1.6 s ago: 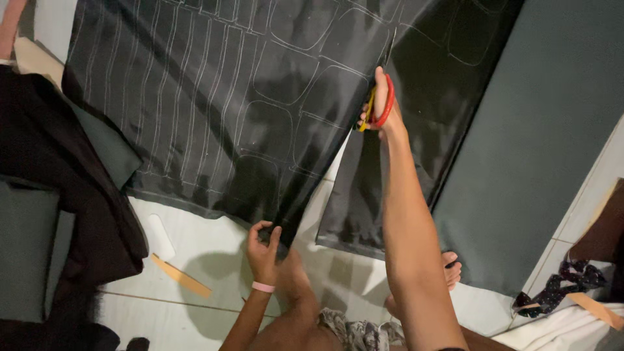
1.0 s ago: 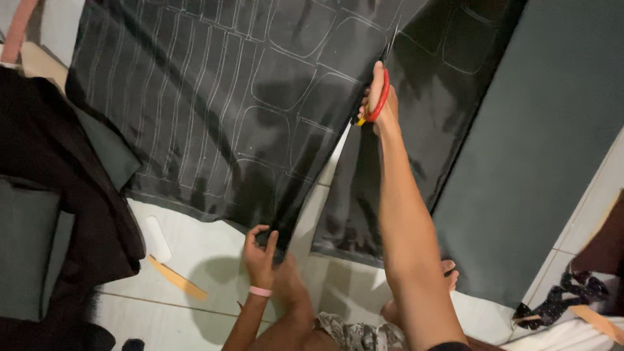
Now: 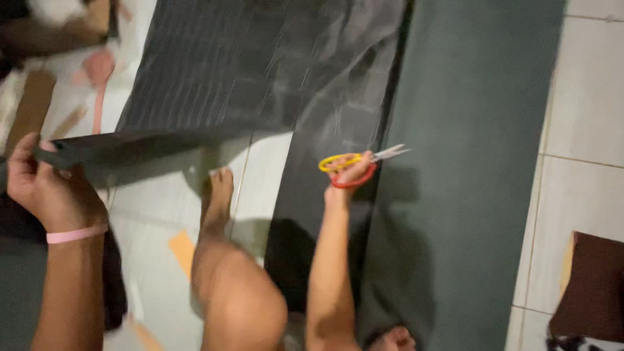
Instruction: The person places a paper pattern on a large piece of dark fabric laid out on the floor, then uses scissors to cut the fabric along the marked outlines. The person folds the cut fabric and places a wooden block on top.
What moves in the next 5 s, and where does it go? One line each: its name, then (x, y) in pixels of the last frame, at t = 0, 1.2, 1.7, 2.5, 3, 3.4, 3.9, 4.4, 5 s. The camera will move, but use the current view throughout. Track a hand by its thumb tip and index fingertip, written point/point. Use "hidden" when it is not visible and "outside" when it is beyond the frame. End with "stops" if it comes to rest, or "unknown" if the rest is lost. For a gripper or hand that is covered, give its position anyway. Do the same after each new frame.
scissors with red and yellow handles: (359, 165) (285, 168) (287, 163) (291, 167) (298, 169) (292, 181) (295, 185) (307, 181) (323, 184)
dark fabric with chalk outlines: (253, 73) (260, 73) (262, 71) (268, 70) (268, 56) (294, 57) stops
left hand: (47, 157)/(40, 141) (257, 152)/(272, 142) (275, 143)/(269, 139) (261, 136)/(267, 136) (256, 124)/(272, 105) (256, 94)/(265, 77) stops
right hand: (372, 154)/(351, 161) (276, 152)/(276, 150) (261, 139)/(270, 142) (285, 145)/(288, 145) (307, 159)/(304, 154) (297, 170)/(294, 172) (301, 173)/(290, 178) (319, 172)/(304, 172) (331, 175)/(318, 176)

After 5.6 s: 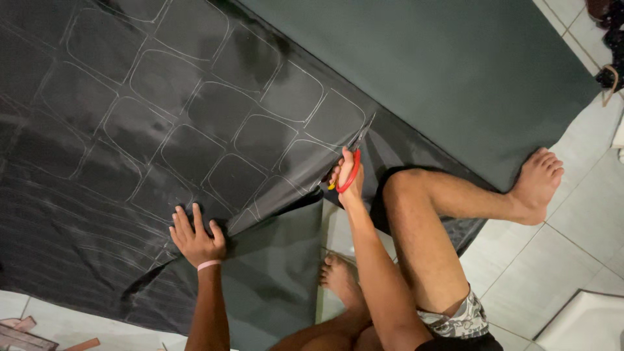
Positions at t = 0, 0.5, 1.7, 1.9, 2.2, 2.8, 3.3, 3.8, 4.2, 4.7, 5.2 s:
scissors with red and yellow handles: (353, 161) (353, 167) (393, 134) (391, 136) (386, 135) (386, 132) (379, 126) (370, 117) (360, 109) (350, 101) (337, 91)
dark fabric with chalk outlines: (171, 146) (171, 146) (205, 198) (204, 204) (195, 202) stops
left hand: (211, 219)/(194, 203) (209, 213)/(192, 197) (306, 180)/(305, 164) (300, 183)/(301, 166) (296, 182)/(297, 164) (296, 181)/(297, 163) (297, 183)/(299, 165) (299, 184)/(301, 165) (301, 184)/(302, 168) stops
right hand: (346, 147)/(342, 162) (350, 156)/(345, 175) (380, 134)/(392, 144) (375, 136)/(392, 140) (373, 137)/(389, 141) (372, 135)/(390, 142) (364, 128)/(383, 135) (358, 120)/(376, 127) (347, 111)/(364, 120) (337, 104)/(355, 111) (322, 96)/(334, 100)

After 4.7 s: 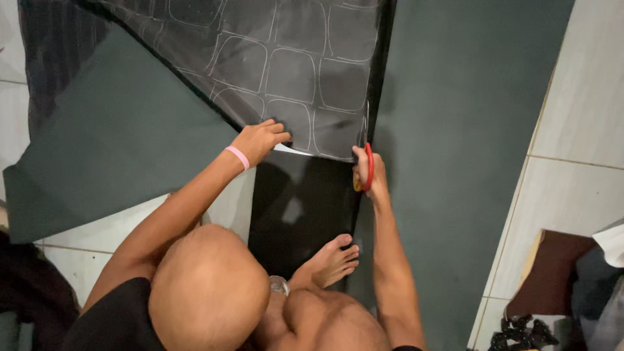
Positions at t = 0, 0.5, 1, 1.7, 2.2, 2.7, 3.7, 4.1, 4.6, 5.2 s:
scissors with red and yellow handles: (365, 156) (367, 141) (373, 129) (374, 105) (375, 104) (378, 93) (386, 62) (390, 49) (390, 37) (399, 5)
left hand: (271, 146)/(287, 139) (270, 146)/(289, 140) (274, 145)/(291, 137) (325, 63)/(328, 35) (311, 50)/(309, 17) (312, 51)/(310, 18) (312, 54)/(310, 23) (311, 57)/(309, 27) (311, 64)/(310, 34) (313, 70)/(311, 39)
right hand: (357, 145)/(357, 165) (359, 129)/(358, 144) (363, 118)/(363, 136) (367, 95)/(365, 116) (368, 94)/(365, 118) (370, 79)/(368, 102) (378, 47)/(376, 72) (380, 35)/(380, 61) (383, 19)/(381, 48) outside/(391, 21)

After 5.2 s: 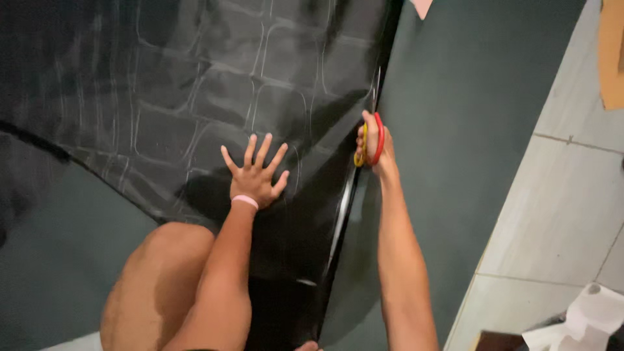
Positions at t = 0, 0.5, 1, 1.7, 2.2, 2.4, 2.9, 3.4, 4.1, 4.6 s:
scissors with red and yellow handles: (371, 125) (376, 117) (380, 110) (381, 94) (383, 80) (386, 68) (386, 54) (386, 58) (395, 40) (401, 25)
left hand: (287, 173)/(286, 145) (288, 176)/(286, 148) (287, 181)/(286, 154) (284, 185)/(283, 157) (283, 185)/(282, 157) (282, 184)/(281, 157) (281, 186)/(280, 159) stops
right hand: (366, 114)/(364, 137) (371, 104)/(369, 125) (375, 95)/(375, 119) (376, 78)/(372, 105) (379, 64)/(373, 92) (380, 54)/(374, 82) (382, 40)/(373, 68) (383, 40)/(378, 71) (392, 19)/(385, 50) (398, 5)/(389, 37)

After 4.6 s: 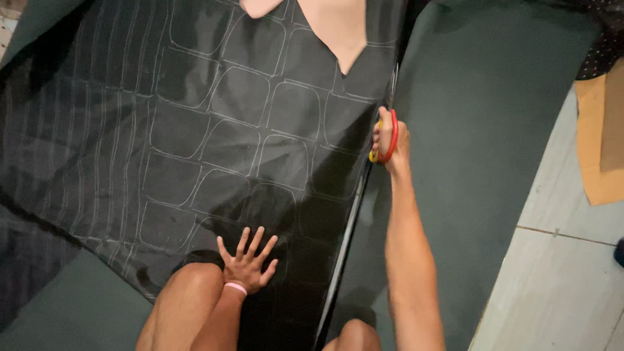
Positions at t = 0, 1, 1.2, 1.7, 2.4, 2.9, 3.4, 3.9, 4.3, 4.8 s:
scissors with red and yellow handles: (388, 123) (400, 79) (403, 77) (408, 55) (421, 14) outside (378, 247) (370, 256) (374, 269) (349, 319)
dark fabric with chalk outlines: (175, 190) (175, 190) (175, 190) (175, 190) (175, 190) (175, 190) (175, 190) (175, 190) (175, 190) (204, 201)
left hand: (276, 260)/(276, 237) (277, 263)/(277, 239) (277, 263)/(277, 239) (277, 263)/(277, 240) (279, 264)/(278, 241) (282, 263)/(281, 240) (283, 259)/(282, 236) (285, 247)/(284, 222) (291, 243)/(291, 213) (89, 308)/(40, 270)
right hand: (384, 107)/(378, 132) (398, 71)/(390, 97) (399, 66)/(394, 91) (403, 51)/(398, 79) (415, 18)/(409, 43) outside/(420, 10) (384, 226)/(396, 233) (377, 232)/(392, 240) (387, 231)/(402, 237) (352, 272)/(359, 260)

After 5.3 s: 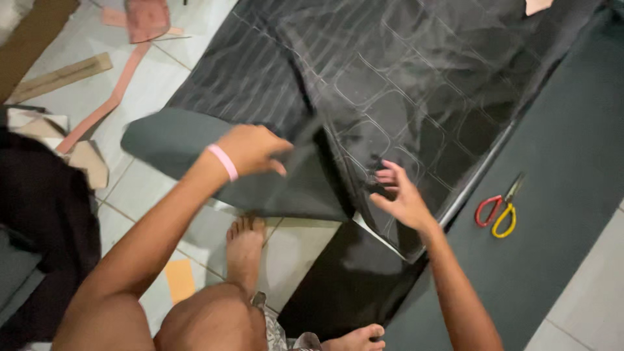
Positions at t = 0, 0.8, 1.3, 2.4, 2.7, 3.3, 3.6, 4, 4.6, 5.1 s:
dark fabric with chalk outlines: (351, 102) (366, 138) (363, 152) (343, 129) (343, 129) (343, 133) (342, 131) (315, 135) (321, 133) (356, 105)
left hand: (280, 170)/(285, 147) (202, 185)/(196, 186) (239, 189)/(259, 170) (225, 144)/(197, 119) (200, 132)/(169, 112) (184, 115)/(159, 102) (170, 111)/(159, 105) (134, 120)/(98, 108) (209, 109)/(200, 103) (264, 128)/(250, 97)
right hand: (374, 196)/(386, 164) (399, 299)/(398, 283) (388, 306)/(388, 289) (372, 210)/(387, 193) (308, 244)/(320, 217) (383, 186)/(403, 188) (383, 175)/(394, 177) (375, 184)/(387, 176) (331, 207)/(333, 197) (400, 200)/(409, 196)

